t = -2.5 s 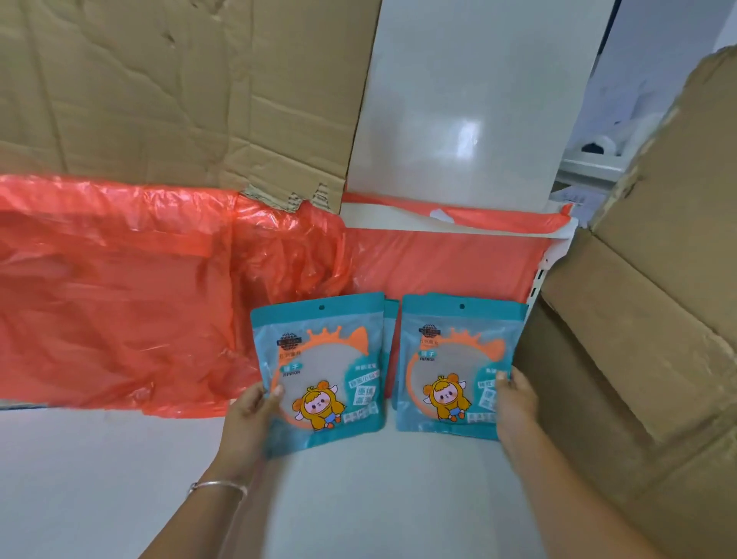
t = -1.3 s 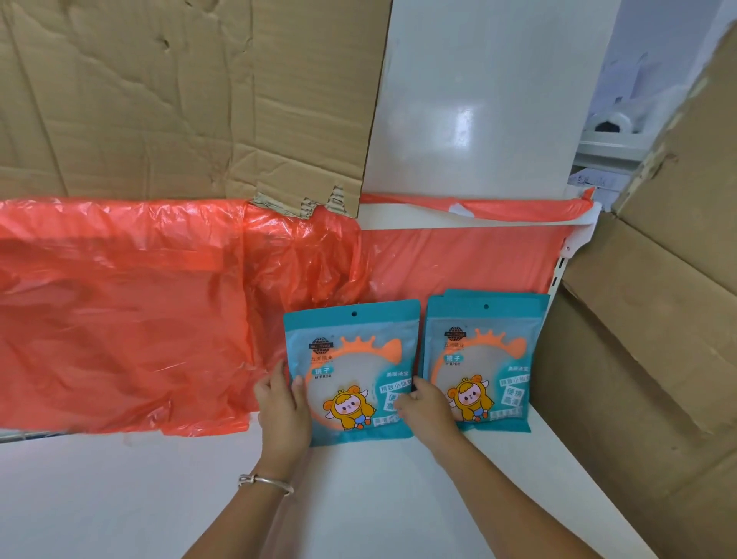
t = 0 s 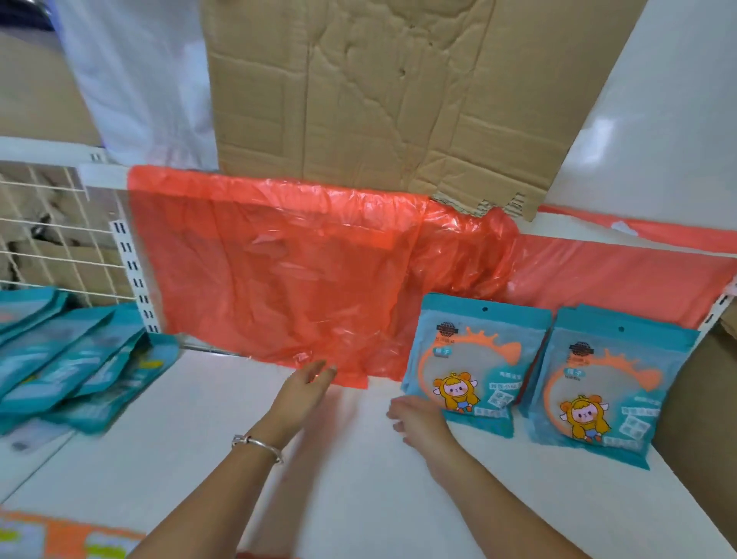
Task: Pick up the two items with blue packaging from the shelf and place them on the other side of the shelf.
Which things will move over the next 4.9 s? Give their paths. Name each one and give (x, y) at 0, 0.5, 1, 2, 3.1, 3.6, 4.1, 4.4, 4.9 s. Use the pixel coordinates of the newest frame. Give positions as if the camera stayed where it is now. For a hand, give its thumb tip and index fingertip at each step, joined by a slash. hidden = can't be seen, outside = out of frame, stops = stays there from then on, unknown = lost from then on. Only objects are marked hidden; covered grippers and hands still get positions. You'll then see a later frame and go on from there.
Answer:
teal packet with orange-rimmed mirror: hidden outside outside outside outside outside (22, 285) (94, 320) (232, 357)
left hand: (335, 364)/(330, 355) outside outside outside outside outside outside outside (33, 354)/(36, 370)
right hand: (394, 414)/(388, 416) (68, 412)/(76, 422) outside outside outside outside outside outside outside

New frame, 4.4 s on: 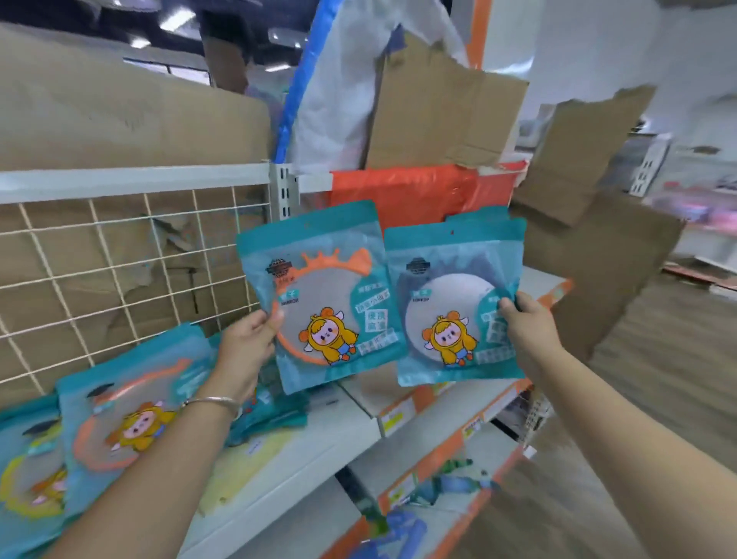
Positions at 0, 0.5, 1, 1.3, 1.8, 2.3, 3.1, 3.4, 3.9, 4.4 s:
teal packet with orange-rimmed mirror: (325, 297) (438, 272) (465, 238) (465, 234) (475, 238) (467, 246) (464, 250) stops
teal packet with navy-rimmed mirror: (457, 302) (553, 281) (551, 240) (540, 235) (522, 233) (497, 241) stops
left hand: (285, 312)/(292, 312) (407, 282)/(410, 291) (441, 244)/(442, 251) (446, 238)/(442, 251) (460, 245)/(458, 255) (455, 253)/(453, 263) (446, 248)/(438, 246) (444, 249)/(429, 250) (440, 263)/(424, 262) (391, 346)/(388, 353)
right hand: (504, 299)/(492, 298) (604, 281)/(590, 275) (586, 239)/(577, 240) (570, 234)/(562, 233) (545, 227)/(539, 227) (515, 236)/(510, 235) (479, 248)/(472, 252) (477, 251)/(469, 253) (472, 261)/(468, 253) (425, 292)/(394, 310)

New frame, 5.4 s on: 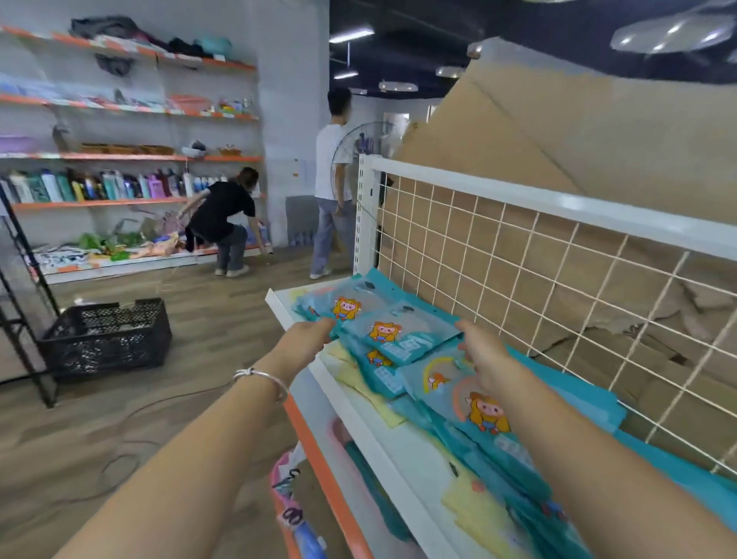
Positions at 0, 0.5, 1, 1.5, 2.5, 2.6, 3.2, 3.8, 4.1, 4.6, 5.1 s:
teal packet with pale blue mirror: (351, 303) (351, 303) (355, 304) (356, 296) (545, 334) (621, 403) hidden hidden hidden hidden hidden
teal packet with pale blue mirror: (397, 331) (397, 331) (401, 333) (391, 330) outside outside hidden hidden hidden hidden hidden
left hand: (337, 320)/(336, 335) (321, 294)/(325, 296) (340, 280)/(342, 285) (356, 284)/(353, 289) (508, 310)/(521, 308) (568, 361)/(590, 360) outside unknown
right hand: (457, 324)/(453, 334) (425, 333)/(428, 339) (432, 331)/(433, 338) (410, 325)/(418, 333) outside outside unknown

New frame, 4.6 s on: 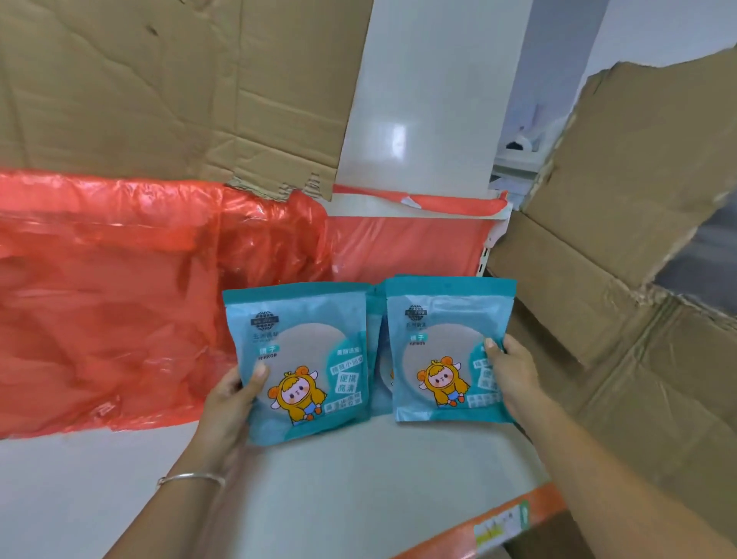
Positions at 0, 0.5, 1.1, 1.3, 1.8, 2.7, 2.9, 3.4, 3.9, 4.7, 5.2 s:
teal packet with pale blue mirror: (302, 362) (322, 368) (319, 370) (318, 371) (310, 366) stops
teal packet with pale blue mirror: (449, 350) (419, 355) stops
left hand: (268, 366)/(273, 360) (290, 367)/(290, 368) (270, 357)/(250, 344) (264, 350)/(268, 334) (255, 351)/(265, 343) (241, 365)/(227, 360) (224, 378)/(205, 378) outside unknown
right hand: (489, 336)/(480, 340) (444, 343)/(443, 344) (366, 385)/(355, 379) (361, 384)/(355, 375) (354, 370)/(353, 368) (383, 388)/(377, 383) (358, 404)/(353, 404) (64, 490)/(84, 473) unknown

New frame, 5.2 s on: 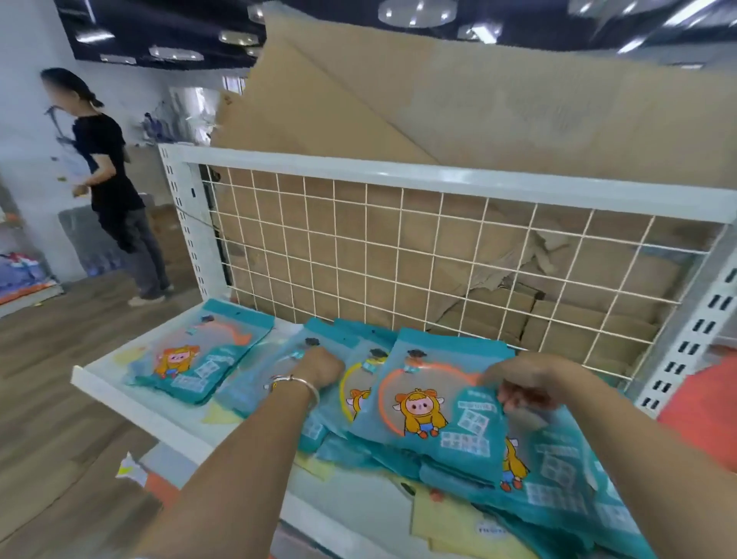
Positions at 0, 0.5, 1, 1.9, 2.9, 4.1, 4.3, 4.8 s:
teal packet with yellow-rimmed mirror: (359, 386) (347, 390) (339, 389) (477, 314) hidden outside outside outside
teal packet with orange-rimmed mirror: (435, 403) (430, 399) (415, 397) outside hidden hidden outside outside
left hand: (331, 365)/(338, 376) (353, 378)/(338, 381) (352, 376)/(353, 376) (431, 311)/(439, 309) outside outside outside outside
right hand: (477, 385)/(504, 403) (471, 383)/(491, 393) (455, 387)/(475, 394) outside unknown

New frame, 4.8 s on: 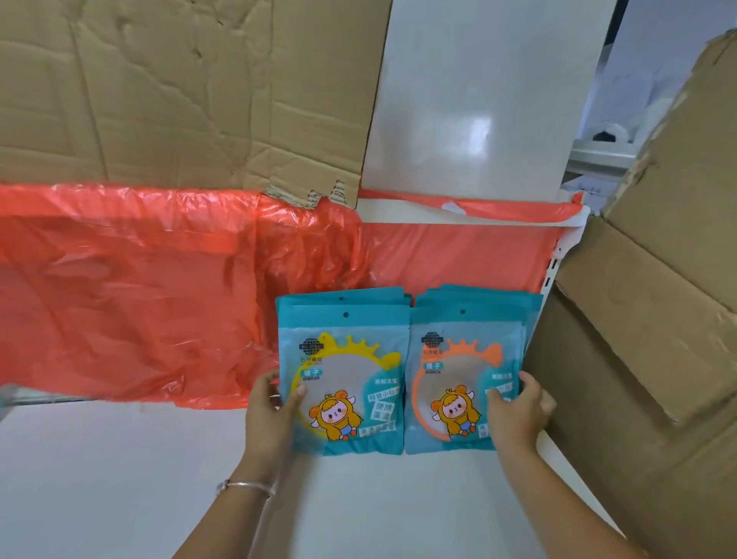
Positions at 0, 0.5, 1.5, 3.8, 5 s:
teal packet with orange-rimmed mirror: (463, 379) (469, 379) (479, 379) hidden hidden
left hand: (303, 383)/(295, 374) (304, 384)/(294, 378) (214, 420)/(202, 403) outside outside
right hand: (490, 391)/(516, 376) (513, 385)/(517, 393) (376, 362)/(365, 372) outside outside

